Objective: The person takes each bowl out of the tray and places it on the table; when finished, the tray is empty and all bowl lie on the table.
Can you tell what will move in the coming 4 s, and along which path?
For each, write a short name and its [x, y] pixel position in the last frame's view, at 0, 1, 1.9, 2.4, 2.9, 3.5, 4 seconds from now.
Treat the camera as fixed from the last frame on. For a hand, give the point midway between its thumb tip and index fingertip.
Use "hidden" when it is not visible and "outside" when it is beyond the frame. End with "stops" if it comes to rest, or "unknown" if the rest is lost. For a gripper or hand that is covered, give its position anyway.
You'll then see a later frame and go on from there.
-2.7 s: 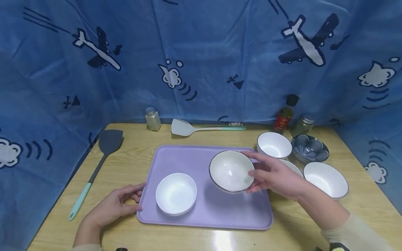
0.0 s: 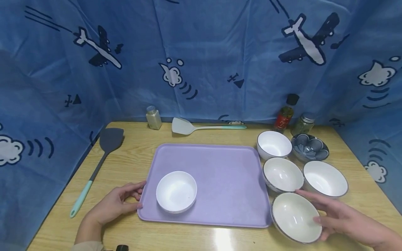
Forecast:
right hand: [299, 199] [309, 190] [257, 172] [224, 176] [202, 176] [188, 178] [189, 180]

